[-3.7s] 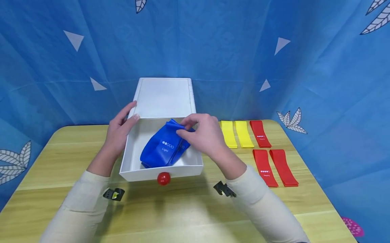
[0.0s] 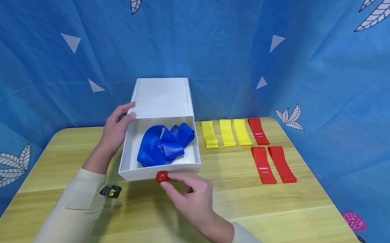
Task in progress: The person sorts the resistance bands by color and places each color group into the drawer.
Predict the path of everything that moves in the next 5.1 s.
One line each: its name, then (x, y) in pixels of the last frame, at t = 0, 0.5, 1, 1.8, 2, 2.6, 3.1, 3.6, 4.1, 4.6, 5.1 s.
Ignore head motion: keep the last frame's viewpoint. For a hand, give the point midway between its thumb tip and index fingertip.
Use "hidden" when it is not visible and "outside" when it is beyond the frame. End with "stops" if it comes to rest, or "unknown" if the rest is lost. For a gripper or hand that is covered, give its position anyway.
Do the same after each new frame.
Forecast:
white drawer with red knob: (160, 153) (160, 150) (160, 142) (161, 133) (160, 130) (161, 125) stops
right hand: (166, 179) (165, 174) (165, 160) (164, 141) (164, 137) (164, 128) (169, 137) (165, 145) (164, 143) (164, 144) (164, 152)

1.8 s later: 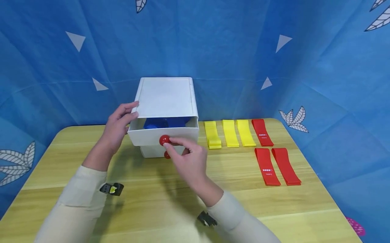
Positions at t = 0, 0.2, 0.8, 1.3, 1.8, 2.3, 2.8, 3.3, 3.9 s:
white drawer with red knob: hidden hidden (165, 141) (165, 141) (165, 141) (166, 141) (166, 142) (166, 146) (166, 151)
right hand: (168, 142) (168, 137) (168, 129) (172, 138) (168, 145) (167, 143) (167, 144) (167, 152) (168, 163)

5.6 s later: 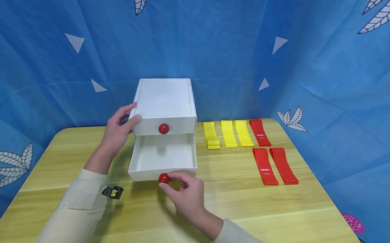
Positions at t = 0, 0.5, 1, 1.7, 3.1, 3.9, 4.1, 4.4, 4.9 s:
right hand: (165, 180) (168, 186) (184, 192) (215, 179) (262, 140) (261, 145) (261, 146) (262, 147) (261, 149)

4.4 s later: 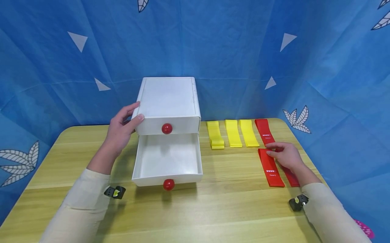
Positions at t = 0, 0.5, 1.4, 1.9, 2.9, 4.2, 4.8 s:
red resistance band: (271, 168) (270, 168) (271, 170) (269, 167) (249, 146) (163, 154) (162, 158)
right hand: (267, 148) (266, 150) (273, 154) (276, 153) (266, 137) (174, 142) (171, 143)

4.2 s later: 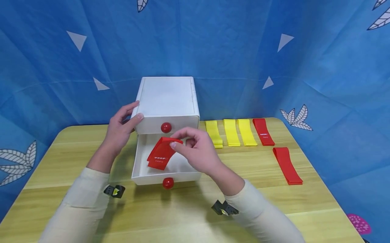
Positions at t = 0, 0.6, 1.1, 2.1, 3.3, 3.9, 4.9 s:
red resistance band: (163, 153) (162, 157) (165, 158) (171, 156) stops
right hand: (174, 141) (170, 142) (174, 144) (184, 139) (222, 135) (250, 135) (277, 139)

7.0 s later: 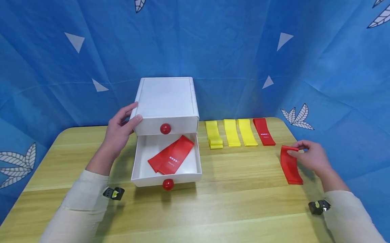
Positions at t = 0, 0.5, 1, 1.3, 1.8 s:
red resistance band: (290, 165) (291, 159) (284, 147) (275, 144) (254, 137)
right hand: (290, 148) (296, 145) (295, 138) (286, 135) (268, 128)

